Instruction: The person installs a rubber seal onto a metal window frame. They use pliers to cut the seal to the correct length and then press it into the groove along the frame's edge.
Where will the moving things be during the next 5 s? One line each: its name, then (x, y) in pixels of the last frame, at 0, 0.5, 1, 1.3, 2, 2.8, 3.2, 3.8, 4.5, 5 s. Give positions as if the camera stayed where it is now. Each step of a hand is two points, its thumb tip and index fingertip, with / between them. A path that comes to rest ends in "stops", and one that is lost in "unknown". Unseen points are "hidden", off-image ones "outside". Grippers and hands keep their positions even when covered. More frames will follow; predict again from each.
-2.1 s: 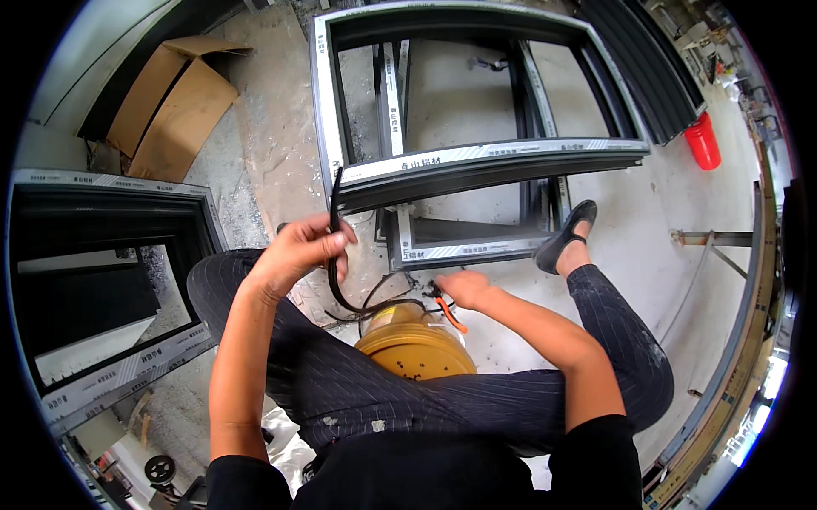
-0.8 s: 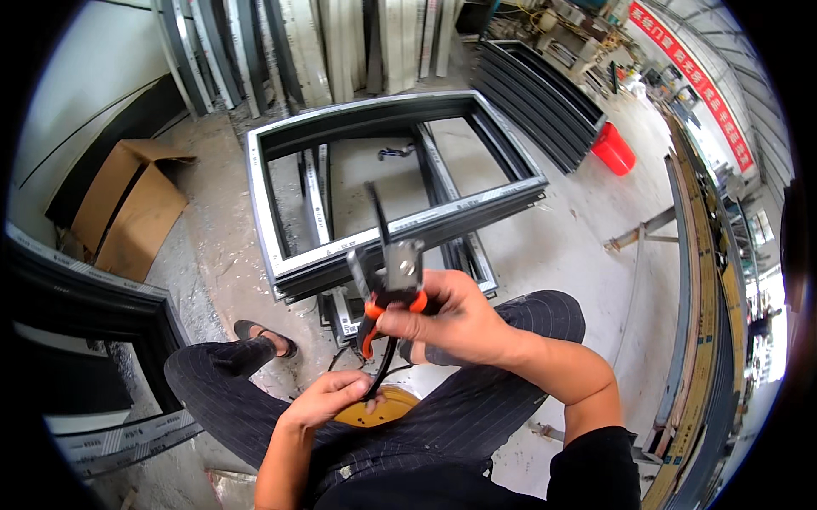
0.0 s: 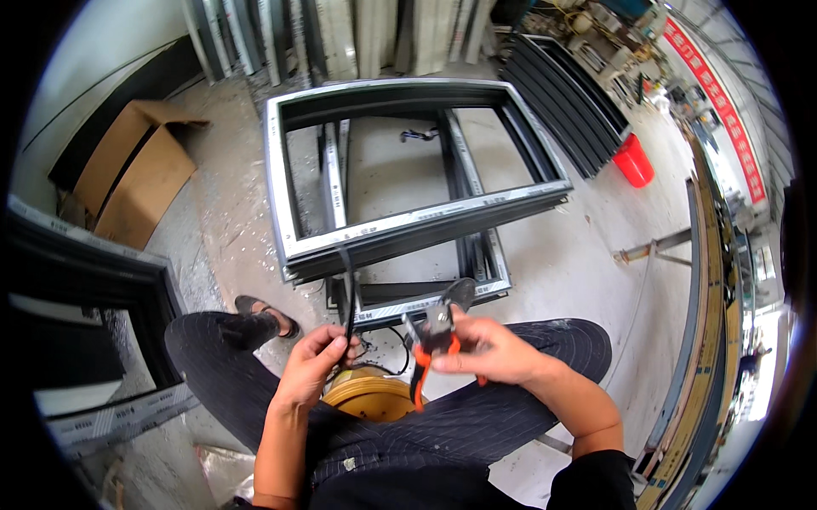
orange-handled cutting pliers: (435, 342) (345, 438) (324, 313) (335, 322) (364, 327) (367, 329) (389, 291) (411, 346) (695, 266) (691, 381)
black rubber seal strip: (350, 312) (313, 310) (294, 306) (304, 290) (326, 295) (318, 300) (300, 316) (237, 327) (242, 286) (238, 285)
left hand: (344, 340)/(352, 337) (320, 307)/(332, 310) (300, 318)/(306, 311) (313, 329)/(316, 323) (329, 335)/(325, 330) (325, 342)/(322, 336) (308, 332)/(320, 327) (223, 313)/(242, 310) (223, 251)/(235, 252) (221, 249)/(232, 248)
right hand: (438, 370)/(425, 352) (392, 445)/(367, 433) (348, 335)/(339, 296) (364, 345)/(349, 310) (381, 344)/(375, 319) (394, 340)/(388, 321) (409, 311)/(405, 287) (404, 363)/(415, 350) (676, 282)/(692, 280) (687, 364)/(693, 367)

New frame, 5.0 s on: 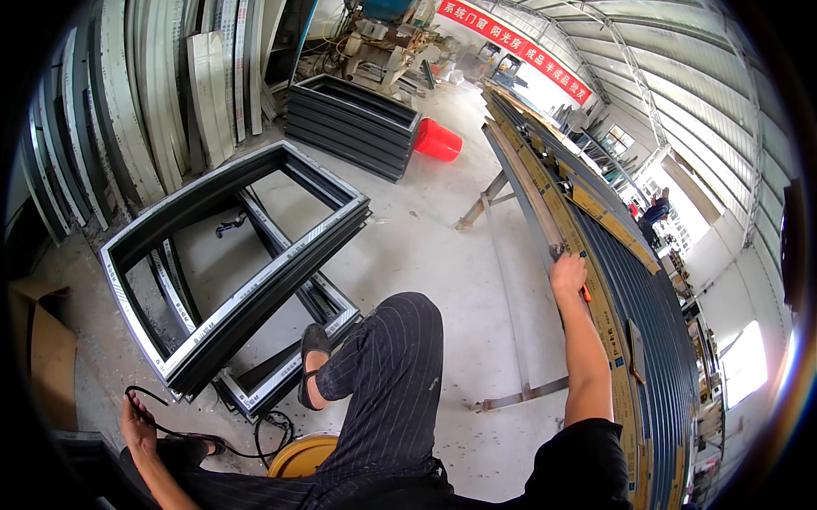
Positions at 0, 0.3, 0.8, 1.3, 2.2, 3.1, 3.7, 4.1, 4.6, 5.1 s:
orange-handled cutting pliers: (572, 272) (620, 264) (599, 280) stops
black rubber seal strip: (151, 421) (149, 424) (154, 420) (152, 400) (180, 412) (191, 414) (196, 411) (225, 417) (228, 423) (220, 419)
metal window frame with white protective tape: (232, 255) (232, 255) (232, 255) (232, 255) (232, 255) (232, 255) (232, 255) (234, 264) (226, 268) (220, 269)
left hand: (123, 395)/(129, 391) (124, 395)/(130, 391) (125, 392)/(134, 386) (138, 388)/(142, 384) (166, 393)/(167, 393) (174, 393)/(171, 396) (180, 393)/(183, 401) (210, 404)/(216, 412) (216, 410)/(221, 415) (193, 400)/(201, 400)
right hand: (558, 263)/(568, 260) (594, 247)/(605, 247) (568, 238)/(580, 228) (376, 274)/(375, 249) (202, 431)/(203, 435) (204, 423)/(206, 427) (210, 424)/(212, 429) (243, 427)/(246, 427) stops

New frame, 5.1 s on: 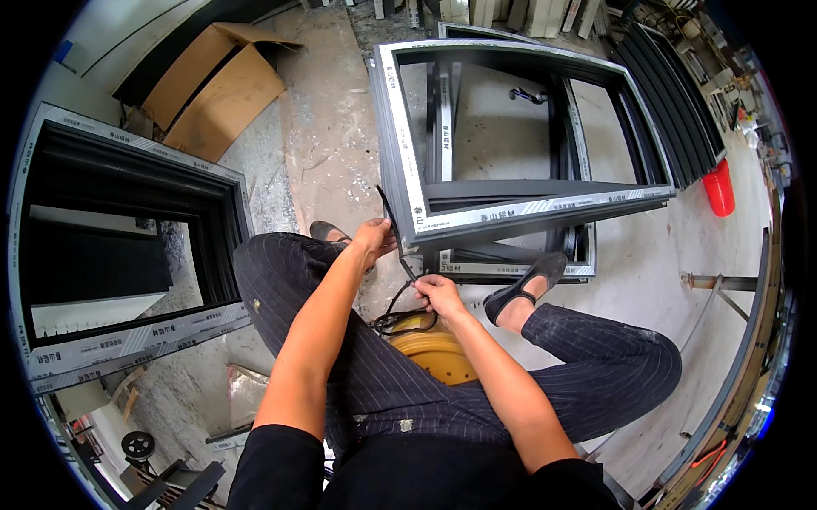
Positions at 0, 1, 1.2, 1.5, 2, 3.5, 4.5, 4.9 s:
left hand: (389, 219)/(396, 224) (394, 213)/(395, 220) (392, 213)/(392, 217) (398, 214)/(397, 222) (395, 221)/(403, 224) (387, 203)/(399, 211) (392, 203)/(393, 214) (397, 214)/(395, 225)
right hand: (417, 282)/(414, 286) (419, 281)/(417, 284) (417, 281)/(416, 283) (418, 282)/(416, 284) (417, 281)/(415, 282) (416, 282)/(414, 283) (500, 234)/(491, 240) (542, 213)/(531, 223)

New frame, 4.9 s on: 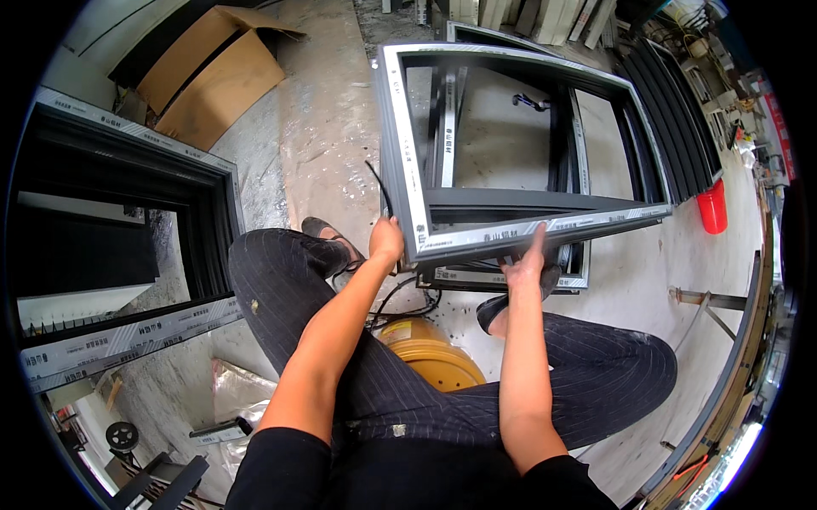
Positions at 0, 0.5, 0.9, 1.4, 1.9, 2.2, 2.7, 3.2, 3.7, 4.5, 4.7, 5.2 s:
black rubber seal strip: (393, 261) (375, 284) (373, 277) (378, 278) (378, 280) (376, 277) (374, 277) (374, 267) (374, 271) stops
metal window frame with white protective tape: (521, 143) (497, 153) (496, 152) (490, 152) (487, 154) (489, 149) (493, 152) (488, 151) (487, 150) (485, 150) (486, 149) (492, 151)
left hand: (395, 216)/(393, 227) (369, 245)/(367, 254) (366, 227)/(373, 233) (368, 226)/(369, 230) (369, 223)/(371, 231) (367, 223)/(370, 226) (369, 225)/(371, 232) (363, 213)/(367, 213) (355, 201)/(365, 206) (347, 179)/(364, 189) (348, 177)/(364, 184) (353, 193)/(367, 201)
right hand: (543, 227)/(530, 233) (499, 229)/(506, 238) (501, 226)/(515, 238) (391, 275)/(399, 243) (399, 307)/(405, 281) (395, 321)/(398, 309) (381, 292)/(383, 290) (374, 291)/(372, 291) (373, 293)/(372, 296) stops

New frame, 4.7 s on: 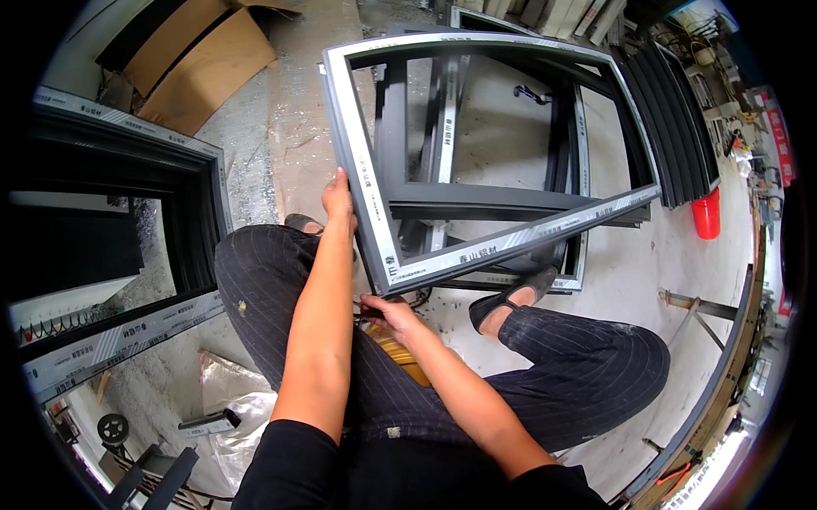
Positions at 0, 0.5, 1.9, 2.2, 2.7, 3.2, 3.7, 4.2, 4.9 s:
black rubber seal strip: (368, 274) (367, 272) (367, 277) (373, 283) (381, 283) (399, 283) (404, 277) (404, 278) (416, 277)
metal window frame with white protective tape: (488, 144) (492, 146) (503, 149) (504, 151) (498, 143) (498, 148) stops
left hand: (339, 168)/(356, 175) (344, 184)/(358, 193) (350, 228)/(360, 234) (357, 228)/(360, 232) (361, 226)/(367, 226) (379, 270)/(379, 266) (379, 276)/(380, 270) (379, 275)/(381, 270) (397, 269)/(399, 266)
right hand: (364, 296)/(363, 299) (364, 295)/(363, 298) (363, 303)/(364, 304) (373, 312)/(376, 311) (431, 294)/(444, 285) (431, 284)/(442, 282) (427, 284)/(435, 287) (430, 282)/(437, 282) (428, 286)/(437, 290)

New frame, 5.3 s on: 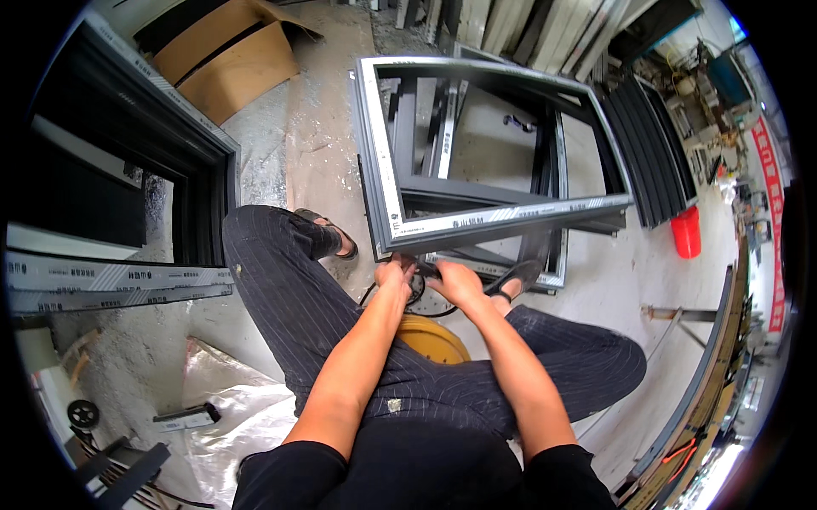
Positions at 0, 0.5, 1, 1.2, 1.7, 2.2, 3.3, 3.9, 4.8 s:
black rubber seal strip: (424, 266) (549, 182) (481, 218) (460, 201) (453, 198) (462, 192) (458, 216) (470, 230) (479, 219)
metal window frame with white protective tape: (488, 150) (474, 128) (474, 125) (466, 124) (460, 134) (474, 131) (479, 128) (476, 142) (496, 140)
left hand: (396, 253)/(399, 253) (371, 223)/(377, 226) (361, 233)/(368, 234) (328, 215)/(337, 219) (289, 169)/(298, 176) (313, 136)/(321, 141) (327, 146)/(329, 150) (342, 148)/(344, 152) (348, 156)/(349, 159)
right hand: (435, 278)/(445, 274) (649, 156)/(648, 156) (547, 196)/(552, 196) (530, 196)/(536, 199) (528, 217)/(531, 222) (530, 219)/(529, 204) (591, 264)/(599, 247) (603, 299)/(603, 311) (592, 276)/(588, 289)

